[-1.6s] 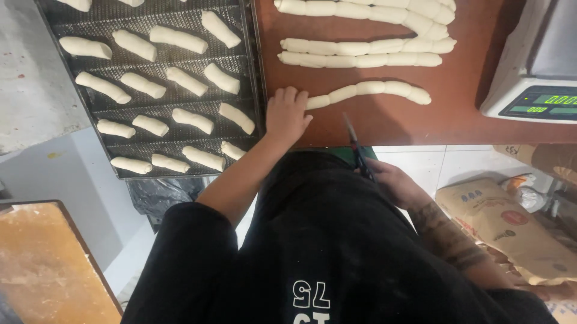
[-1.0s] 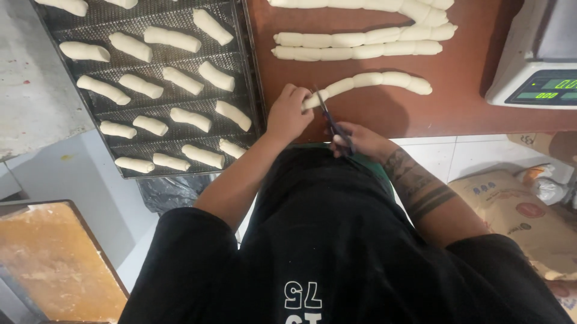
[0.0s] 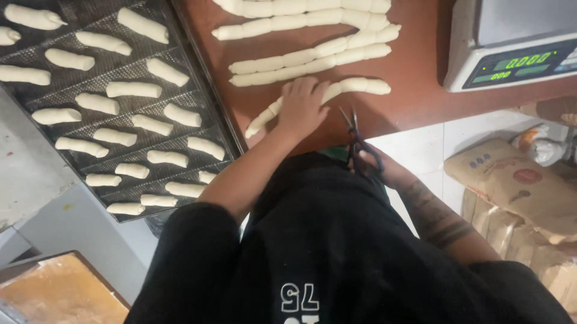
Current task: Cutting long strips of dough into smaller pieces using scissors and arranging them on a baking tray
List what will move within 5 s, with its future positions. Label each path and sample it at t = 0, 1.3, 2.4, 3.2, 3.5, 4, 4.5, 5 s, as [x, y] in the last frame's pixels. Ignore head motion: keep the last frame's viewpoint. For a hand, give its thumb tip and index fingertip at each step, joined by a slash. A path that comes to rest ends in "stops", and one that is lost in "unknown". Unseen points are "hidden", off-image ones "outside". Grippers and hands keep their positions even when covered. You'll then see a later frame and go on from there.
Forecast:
dark-handled scissors: [356, 141] [290, 106] [327, 96] [366, 84] [366, 91] [327, 102] [280, 85] [321, 95]
long dough strip: [312, 67] [315, 65] [330, 57] [348, 56] [347, 62] hidden hidden hidden
left hand: [323, 108]/[323, 83] [261, 103]/[255, 95] [283, 97]/[280, 85] [334, 101]/[331, 88] [319, 110]/[317, 100] [256, 73]/[250, 55] [262, 78]/[262, 66] [290, 65]/[292, 50]
right hand: [351, 149]/[345, 150] [296, 111]/[295, 130] [324, 114]/[328, 116] [364, 99]/[363, 98] [361, 114]/[371, 113] [328, 120]/[321, 120] [280, 92]/[278, 105] [320, 106]/[314, 116]

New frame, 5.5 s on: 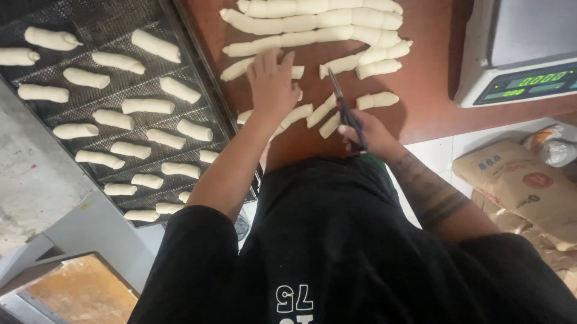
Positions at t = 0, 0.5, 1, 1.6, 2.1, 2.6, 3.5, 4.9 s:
dark-handled scissors: [343, 106] [373, 102] [375, 85] [352, 97] [280, 78] [317, 86] [359, 79] [321, 72]
long dough strip: [362, 58] [377, 54] [388, 49] hidden hidden hidden hidden hidden
long dough strip: [312, 37] [312, 37] [312, 37] [312, 37] [312, 37] [325, 37] [343, 34] hidden
left hand: [295, 81]/[296, 60] [356, 52]/[354, 51] [356, 61]/[356, 64] [277, 70]/[287, 49] [260, 68]/[259, 53] [278, 52]/[278, 40] [320, 49]/[325, 32] [242, 34]/outside
right hand: [340, 127]/[340, 123] [378, 117]/[359, 121] [378, 95]/[359, 104] [347, 116]/[345, 115] [279, 85]/[278, 98] [312, 95]/[310, 106] [357, 89]/[347, 99] [319, 88]/[313, 94]

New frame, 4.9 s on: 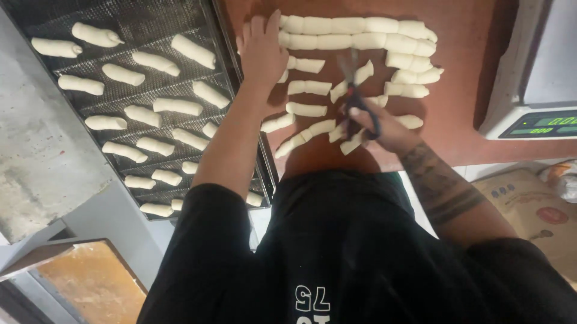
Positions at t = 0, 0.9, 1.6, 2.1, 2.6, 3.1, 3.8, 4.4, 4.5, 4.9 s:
dark-handled scissors: [353, 95] [348, 91] [371, 91] [391, 85] [392, 87] [386, 102] [324, 68] [364, 77] [363, 73] [375, 75]
long dough strip: [343, 41] [358, 40] [394, 41] [400, 41] [403, 41] hidden hidden hidden hidden hidden
long dough strip: [352, 25] [352, 25] [352, 25] [352, 25] [352, 25] [352, 25] [355, 29] [374, 29] [377, 29] [400, 27]
short dough piece: hidden hidden [313, 3] outside stops
left hand: [279, 49]/[276, 13] [311, 50]/[304, 42] [305, 27]/outside [361, 60]/[364, 51] [362, 81]/[362, 71] [304, 28]/[312, 5] [308, 54]/[308, 37] [335, 37]/[341, 21] [338, 41]/[344, 29] [324, 41]/[330, 7]
right hand: [351, 111]/[343, 115] [342, 105]/[339, 111] [360, 105]/[365, 112] [391, 93]/[379, 105] [381, 100]/[381, 103] [373, 122]/[377, 121] [322, 78]/[323, 87] [363, 84]/[349, 96] [363, 77]/[347, 95] [367, 92]/[368, 97]

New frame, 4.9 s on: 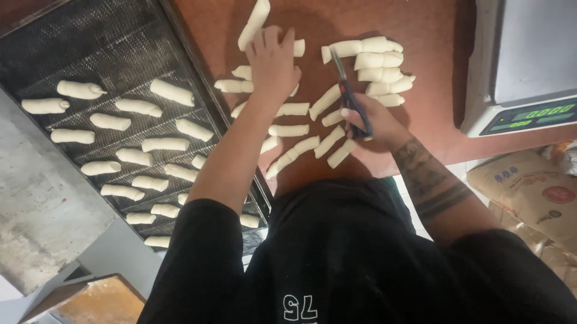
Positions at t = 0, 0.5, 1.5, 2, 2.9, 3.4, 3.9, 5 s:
dark-handled scissors: [346, 93] [359, 87] [446, 33] [440, 6] [420, 35] stops
short dough piece: hidden hidden [286, 185] [277, 233] [213, 266] [160, 268] [158, 261] hidden
short dough piece: hidden hidden [307, 149] [307, 149] [310, 141] [201, 129] [101, 64] [112, 66]
left hand: [295, 64]/[295, 32] [340, 53]/[349, 39] [281, 188]/[291, 174] [280, 239]/[282, 227] [221, 267]/[218, 258] [168, 270]/[164, 260] [161, 264]/[159, 249] [138, 228]/[139, 211]
right hand: [341, 112]/[343, 114] [362, 92]/[343, 114] [420, 50]/[459, 41] [437, 29]/[462, 13] [308, 149]/[312, 144] [205, 137]/[204, 121] [113, 71]/[104, 59] [149, 50]/[153, 47]

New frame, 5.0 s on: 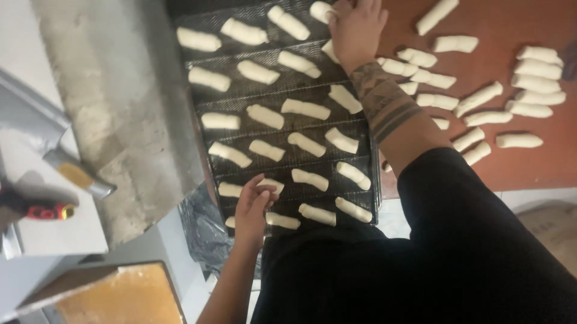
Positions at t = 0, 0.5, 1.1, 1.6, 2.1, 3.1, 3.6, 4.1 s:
short dough piece: [437, 15] [435, 10] [311, 2] outside outside stops
short dough piece: [455, 44] [455, 44] [455, 44] [455, 44] [455, 44] [347, 31] [293, 8] outside
left hand: [265, 194]/[263, 177] [270, 199]/[270, 183] [236, 218]/[236, 203] [187, 236]/[194, 225] [198, 219]/[199, 206] [255, 215]/[254, 200] [201, 227]/[200, 215] [211, 213]/[214, 203]
right hand: [335, 15]/[341, 13] outside/[460, 2] [316, 4]/outside [180, 19]/outside [324, 11]/[330, 2] [349, 35]/[343, 25] unknown

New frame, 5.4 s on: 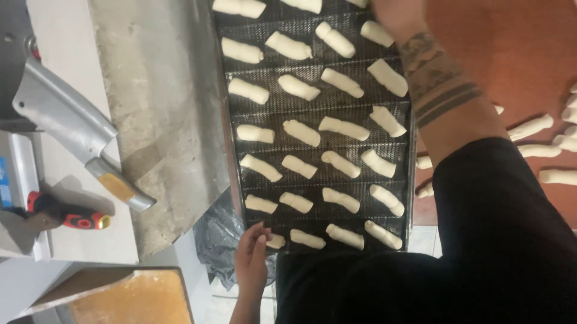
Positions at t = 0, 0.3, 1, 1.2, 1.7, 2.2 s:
black perforated baking tray: [320, 124] [320, 124] [320, 124] [320, 124] [315, 123] [317, 136]
left hand: [260, 238]/[260, 226] [255, 249]/[254, 237] [282, 246]/[274, 229] [260, 234]/[249, 221] [248, 216]/[248, 207] [232, 220]/[233, 211]

